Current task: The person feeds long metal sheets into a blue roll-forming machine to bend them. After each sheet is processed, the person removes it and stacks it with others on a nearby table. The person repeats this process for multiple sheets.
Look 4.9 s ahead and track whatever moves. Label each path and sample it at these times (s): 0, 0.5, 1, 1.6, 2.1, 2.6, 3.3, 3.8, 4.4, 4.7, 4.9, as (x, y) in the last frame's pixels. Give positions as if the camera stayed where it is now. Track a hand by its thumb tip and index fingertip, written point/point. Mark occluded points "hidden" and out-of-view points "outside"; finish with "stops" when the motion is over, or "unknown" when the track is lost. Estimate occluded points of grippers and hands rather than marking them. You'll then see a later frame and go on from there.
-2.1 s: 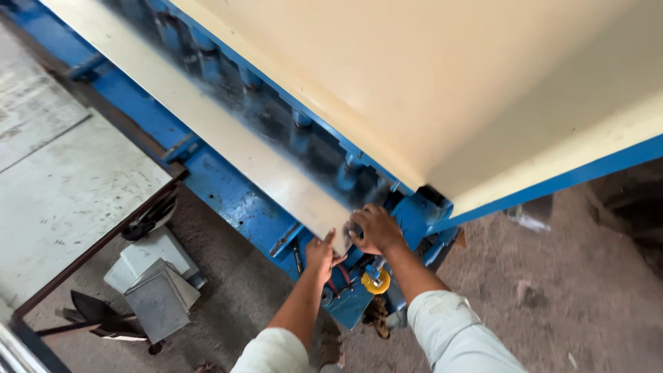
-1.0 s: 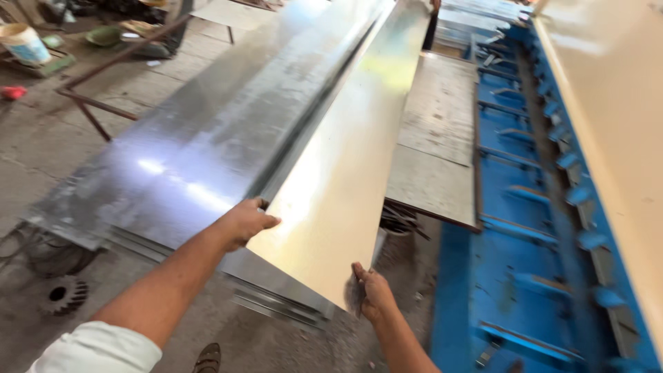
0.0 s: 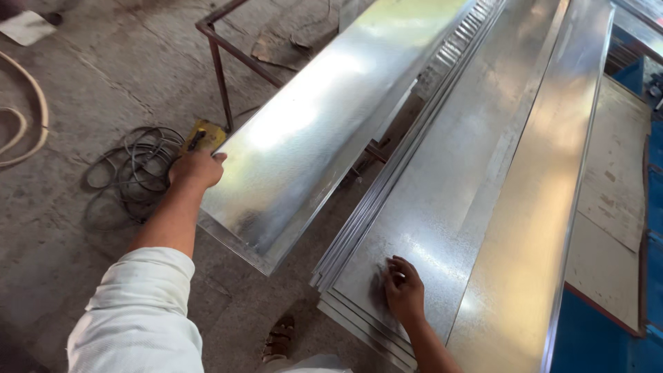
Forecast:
long galvanized metal sheet: (326, 114) (305, 138) (285, 142) (290, 111) (290, 111) (290, 111) (290, 111) (290, 111) hidden hidden hidden
long galvanized metal sheet with AM/NS India stamp: (539, 197) (539, 197) (539, 197) (539, 197) (480, 220) (504, 229) (547, 221) (564, 254) (537, 277) (580, 293) (615, 305)
left hand: (224, 153)/(210, 154) (198, 199)/(177, 194) (197, 207)/(161, 188) (385, 296)/(367, 296) (400, 323)/(391, 306) (429, 327)/(419, 323) outside/(509, 372) outside outside outside outside
right hand: (387, 273)/(391, 263) (374, 280)/(374, 274) (355, 275)/(358, 268) (470, 356)/(475, 352) outside outside (498, 350)/(522, 342) outside/(573, 372) outside outside outside

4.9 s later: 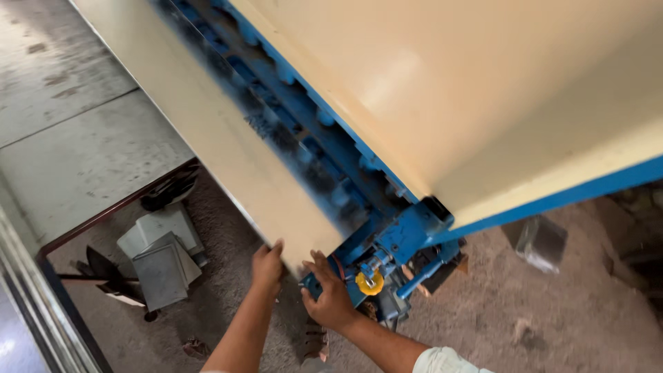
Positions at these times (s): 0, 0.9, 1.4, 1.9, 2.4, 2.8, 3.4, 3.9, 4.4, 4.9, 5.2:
long galvanized metal sheet with AM/NS India stamp: (223, 124) (268, 119) (284, 132) (286, 131) (266, 104) (260, 103) (275, 110) stops
left hand: (277, 242)/(282, 243) (312, 226)/(315, 233) (321, 206)/(324, 215) (321, 210)/(326, 214) (321, 216)/(329, 219) (322, 218)/(328, 217) (324, 221)/(328, 222) (324, 218)/(329, 222) stops
right hand: (304, 289)/(304, 260) (327, 257)/(329, 256) (339, 235)/(333, 233) (338, 236)/(333, 234) (344, 236)/(337, 237) (345, 235)/(337, 234) (345, 237)/(337, 236) (345, 236)/(338, 236) (351, 229)/(349, 228) stops

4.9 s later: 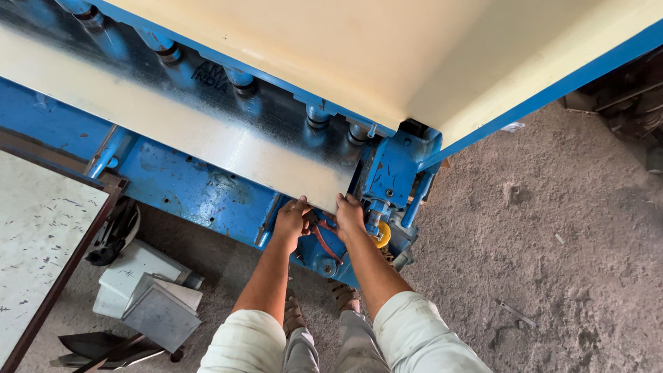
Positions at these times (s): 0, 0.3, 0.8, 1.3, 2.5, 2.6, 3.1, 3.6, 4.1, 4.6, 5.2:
long galvanized metal sheet with AM/NS India stamp: (186, 112) (188, 114) (195, 119) (189, 120) outside outside outside hidden outside outside outside
left hand: (303, 197)/(311, 207) (304, 198)/(312, 208) (302, 200)/(310, 209) (303, 199)/(310, 208) outside outside outside unknown
right hand: (338, 194)/(333, 193) (338, 194)/(332, 193) (337, 195)/(330, 195) (336, 195)/(330, 195) (232, 294)/(245, 303) (208, 344)/(216, 349) outside outside outside outside outside

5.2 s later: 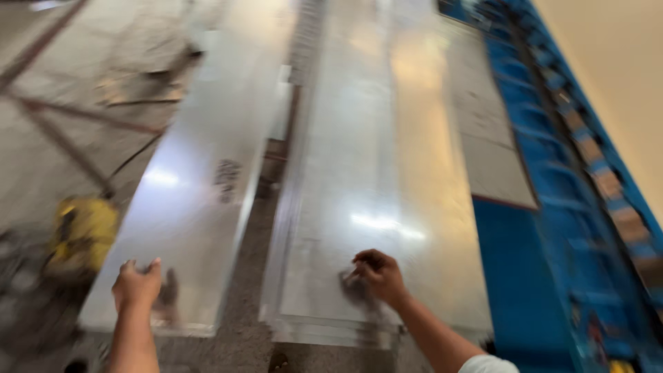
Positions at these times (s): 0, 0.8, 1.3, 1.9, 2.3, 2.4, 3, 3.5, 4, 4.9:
long galvanized metal sheet with AM/NS India stamp: (207, 166) (335, 213) (335, 213) (335, 213) (335, 213) (335, 213) (335, 213) (335, 213) (335, 213) hidden
long galvanized metal sheet: (435, 166) (435, 166) (419, 199) (475, 190) (499, 183) (499, 184) (494, 180) (504, 194) (506, 190) (528, 208)
left hand: (162, 259)/(137, 261) (398, 313)/(397, 314) (392, 304)/(383, 307) (469, 318)/(466, 333) (481, 267)/(475, 279) (498, 266)/(484, 271) (497, 281)/(487, 280) (497, 291)/(486, 289) (495, 295)/(483, 293) (542, 284)/(531, 282)
right hand: (362, 263)/(358, 260) (472, 320)/(470, 314) (495, 329)/(486, 324) (513, 275)/(500, 274) (573, 265)/(561, 261) (579, 266)/(572, 265) (596, 328)/(589, 320) (638, 354)/(630, 344) (623, 359)/(614, 351) outside/(601, 367)

